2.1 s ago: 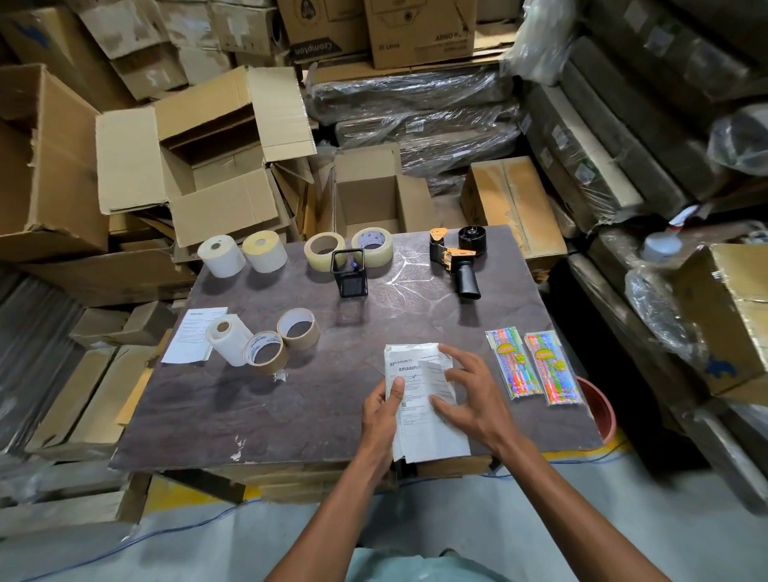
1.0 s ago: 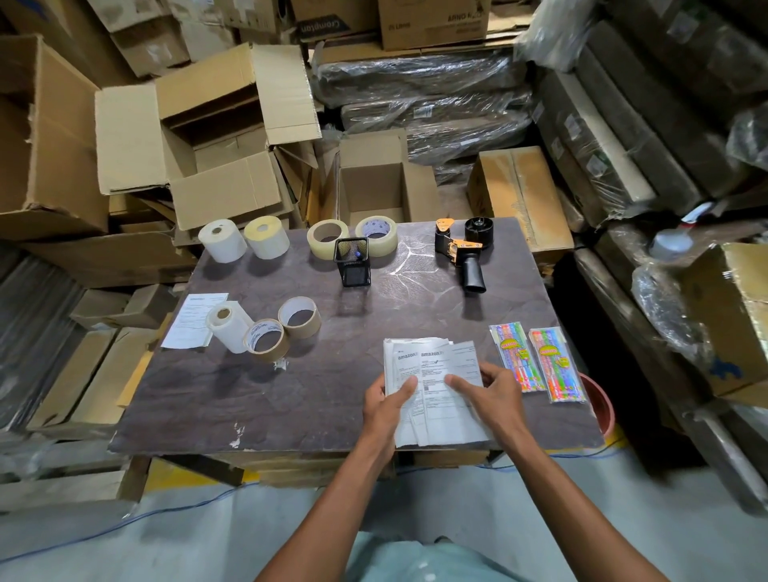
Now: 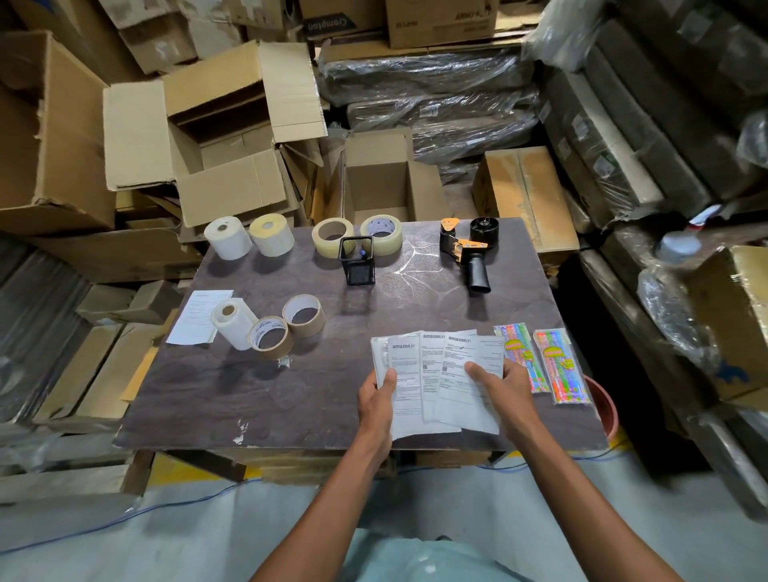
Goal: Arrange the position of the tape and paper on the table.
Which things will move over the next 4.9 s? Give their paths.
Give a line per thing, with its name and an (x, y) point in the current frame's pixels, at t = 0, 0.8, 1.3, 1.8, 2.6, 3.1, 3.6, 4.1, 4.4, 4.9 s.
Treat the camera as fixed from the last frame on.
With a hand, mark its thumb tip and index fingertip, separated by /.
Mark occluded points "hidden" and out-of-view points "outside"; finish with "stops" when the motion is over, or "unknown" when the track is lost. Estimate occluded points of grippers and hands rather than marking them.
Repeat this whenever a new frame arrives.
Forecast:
stack of printed paper slips: (437, 383) (417, 383) (416, 358) (424, 365) (413, 368) (342, 386) (238, 343) (174, 311) (188, 309) (200, 313)
left hand: (395, 374)/(402, 369) (404, 384)/(383, 347) (390, 370)/(408, 349) (388, 394)/(409, 376) (384, 397)/(396, 391) (317, 412)/(321, 394) (199, 366)/(200, 350) (137, 327)/(145, 310) (156, 329)/(169, 312) (169, 334)/(182, 318)
right hand: (469, 367)/(470, 358) (435, 382)/(444, 342) (435, 364)/(423, 353) (443, 391)/(427, 381) (435, 402)/(420, 393) (361, 404)/(356, 389) (251, 356)/(242, 342) (176, 322)/(177, 310) (183, 318)/(187, 311) (197, 321)/(199, 312)

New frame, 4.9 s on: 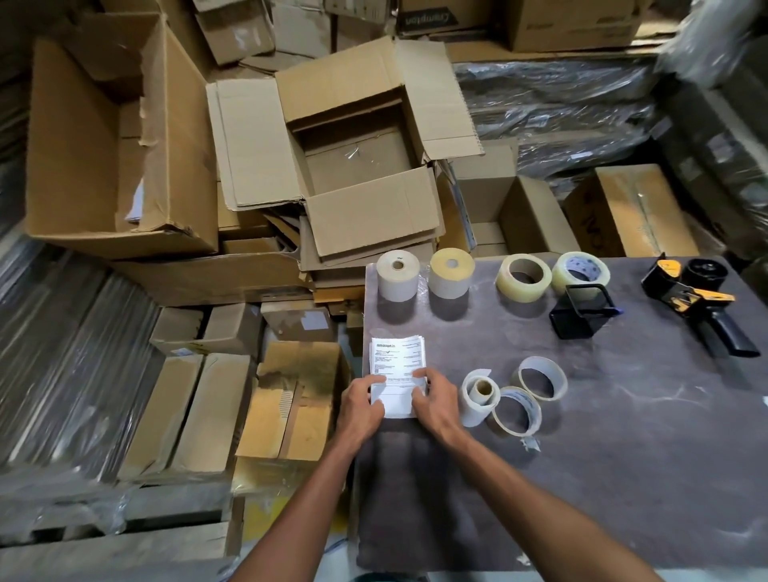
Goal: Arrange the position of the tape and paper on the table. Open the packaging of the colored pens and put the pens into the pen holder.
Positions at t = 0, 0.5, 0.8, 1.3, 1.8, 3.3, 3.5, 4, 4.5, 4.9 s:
plastic pen packet with yellow header: outside outside outside outside outside outside outside outside (741, 423) (707, 419)
left hand: (378, 407)/(383, 384) (389, 411)/(378, 379) (393, 410)/(377, 377) (389, 418)/(376, 384) (411, 444)/(415, 431) outside outside outside (750, 427)/(719, 408) (716, 427)/(690, 410)
right hand: (420, 393)/(414, 380) (410, 399)/(417, 378) (409, 401)/(417, 377) (408, 412)/(417, 379) (430, 449)/(428, 419) outside outside outside (764, 432)/(744, 421) (747, 440)/(737, 415)

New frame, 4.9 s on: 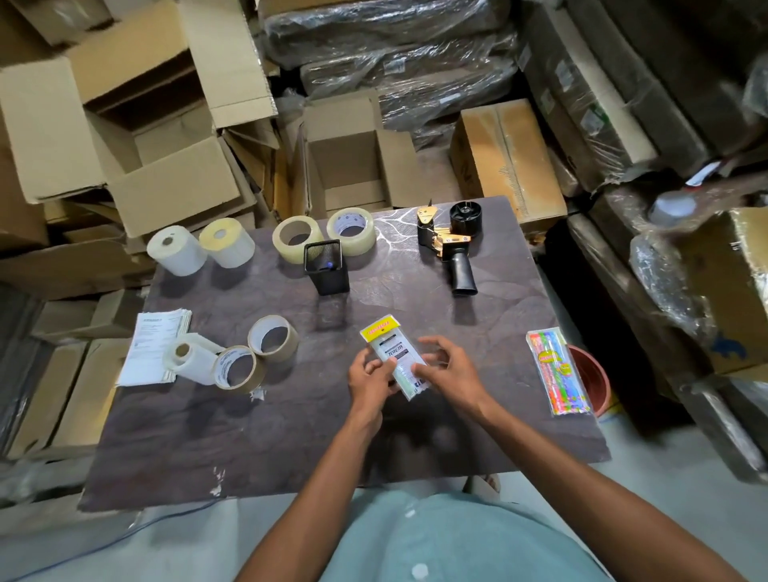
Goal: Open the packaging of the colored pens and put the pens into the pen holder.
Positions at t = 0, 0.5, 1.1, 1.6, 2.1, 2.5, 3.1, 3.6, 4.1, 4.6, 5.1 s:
plastic pen packet with yellow header: (397, 356) (358, 371) (363, 372) (364, 373) (358, 375) (360, 372) (350, 358) (362, 352) (373, 349) (358, 335) (340, 329)
left hand: (391, 363)/(383, 350) (354, 380)/(348, 368) (362, 379)/(355, 366) (363, 380)/(353, 363) (353, 381)/(332, 366) (356, 375)/(344, 363) (352, 370)/(337, 360) (365, 370)/(347, 357) (387, 353)/(389, 346) (371, 329)/(378, 317) (347, 322)/(351, 310)
right hand: (412, 373)/(414, 351) (375, 410)/(384, 381) (398, 393)/(395, 387) (405, 397)/(393, 392) (411, 408)/(396, 404) (398, 398)/(396, 398) (400, 406)/(396, 387) (404, 373)/(391, 371) (406, 354)/(392, 359) (399, 351)/(390, 358) (400, 351)/(394, 352)

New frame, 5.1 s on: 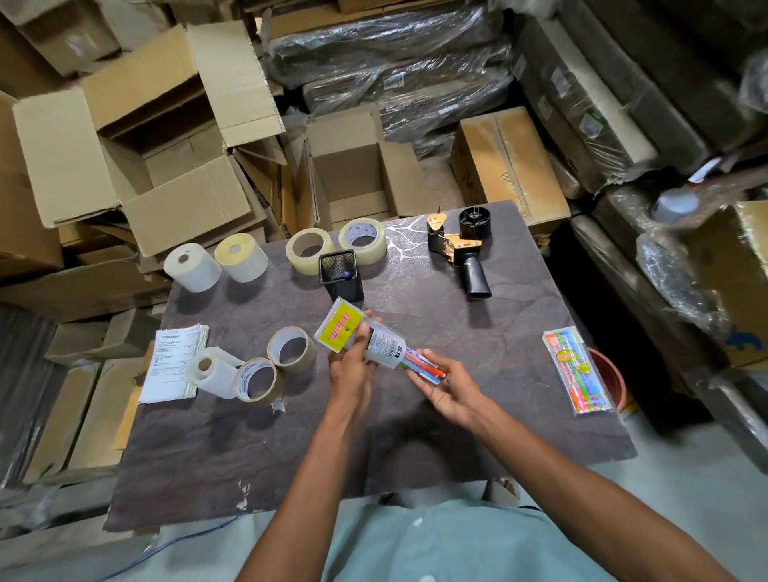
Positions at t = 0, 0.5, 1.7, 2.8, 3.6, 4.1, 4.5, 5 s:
plastic pen packet with yellow header: (362, 336) (344, 345) (356, 389) stops
plastic pen packet with yellow header: (577, 370) (577, 370) (577, 370) (577, 370) (511, 357) (456, 368) (435, 358) (431, 359)
bunch of colored pens: (420, 365) (412, 364) (390, 329) (452, 341) stops
left hand: (368, 328)/(372, 317) (345, 338)/(346, 327) (367, 385)/(343, 367) (453, 398)/(458, 383) (476, 389)/(476, 373) (459, 386)/(444, 354) (437, 373)/(430, 354) (433, 377)/(428, 356)
right hand: (421, 355)/(415, 357) (423, 363)/(419, 362) (428, 332)/(434, 328) (533, 376)/(537, 360) (512, 379)/(516, 352) (471, 374)/(463, 347) (463, 380)/(454, 362) (455, 400)/(453, 367)

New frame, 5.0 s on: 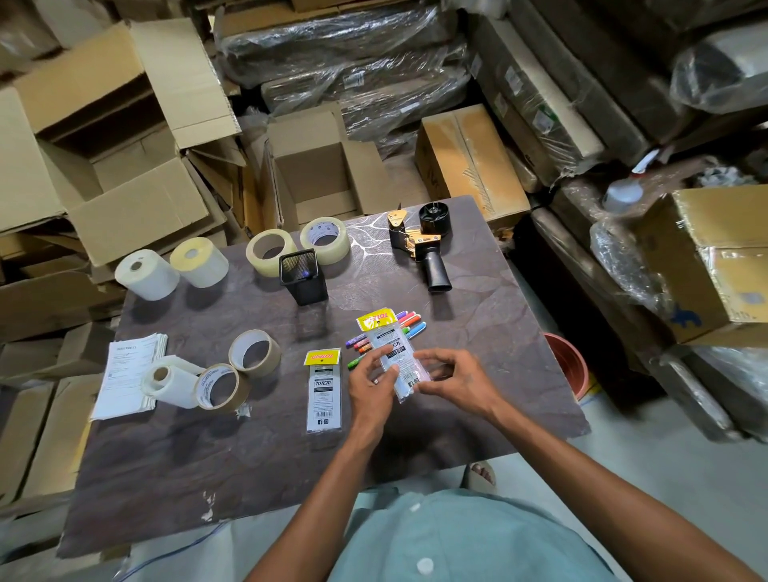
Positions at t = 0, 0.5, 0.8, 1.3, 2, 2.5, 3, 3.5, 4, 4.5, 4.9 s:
plastic pen packet with yellow header: (394, 353) (386, 352) (378, 353) (368, 346) (412, 340) (406, 321) (386, 306) (350, 314) (333, 326) (292, 335) (313, 359)
bunch of colored pens: hidden hidden hidden hidden hidden hidden (421, 353) (412, 354) (401, 352) (406, 350) (398, 344)
left hand: (396, 370)/(390, 350) (392, 372)/(387, 352) (384, 372)/(377, 353) (378, 364)/(373, 348) (431, 367)/(425, 347) (426, 345)/(418, 308) (398, 322)/(389, 291) (356, 323)/(345, 303) (339, 334)/(326, 316) (290, 347)/(281, 325) (305, 368)/(309, 342)
right hand: (417, 392)/(415, 359) (416, 384)/(419, 374) (419, 390)/(416, 385) (425, 378)/(407, 377) (418, 337)/(418, 349) (416, 341)/(401, 348) (422, 337)/(412, 344) (412, 340)/(405, 344) (402, 350)/(399, 343) (423, 352)/(422, 350) (410, 341)/(409, 339)

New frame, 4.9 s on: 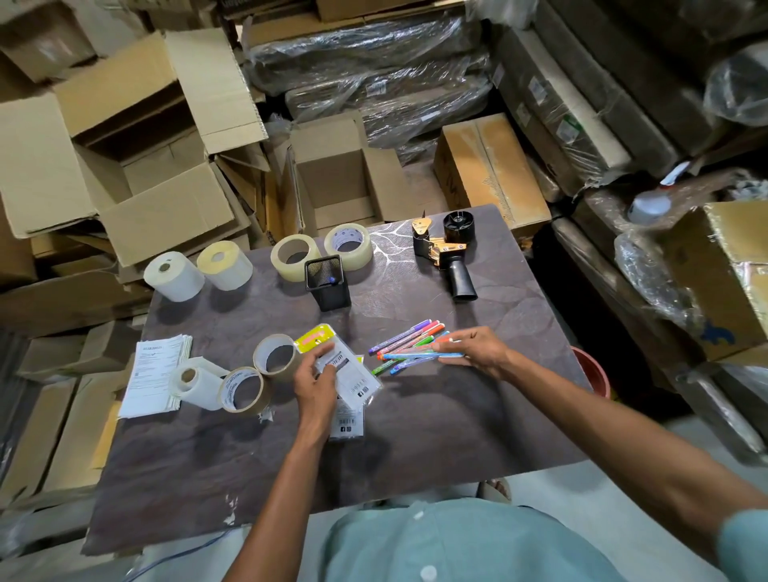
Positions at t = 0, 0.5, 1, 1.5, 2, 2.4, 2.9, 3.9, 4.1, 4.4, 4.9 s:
plastic pen packet with yellow header: (338, 366) (349, 401) stops
bunch of colored pens: (408, 343) (408, 343) (408, 343) (408, 343) (414, 340) (413, 350) (414, 358) (426, 360) (423, 355) (424, 338) (418, 331)
bunch of colored pens: (424, 353) (420, 360) (424, 358) (430, 367) (430, 365) (424, 362) (423, 364) (433, 364) (430, 359) (430, 343) (424, 336)
left hand: (331, 375)/(335, 348) (338, 405)/(354, 377) (345, 406)/(349, 384) (376, 372)/(377, 350) (406, 352)/(408, 333) (415, 361)/(433, 347) (415, 368)/(435, 353) (420, 373)/(437, 361) (412, 371)/(424, 360) (405, 350)/(410, 343) (444, 351)/(437, 334)
right hand: (436, 351)/(435, 348) (427, 340)/(437, 331) (437, 350)/(448, 327) (438, 375)/(467, 347) (428, 370)/(451, 351) (430, 356)/(436, 352) (424, 347)/(418, 355) (419, 345)/(421, 352) (419, 346)/(416, 352) (422, 335)/(418, 341) (414, 353)/(419, 339)

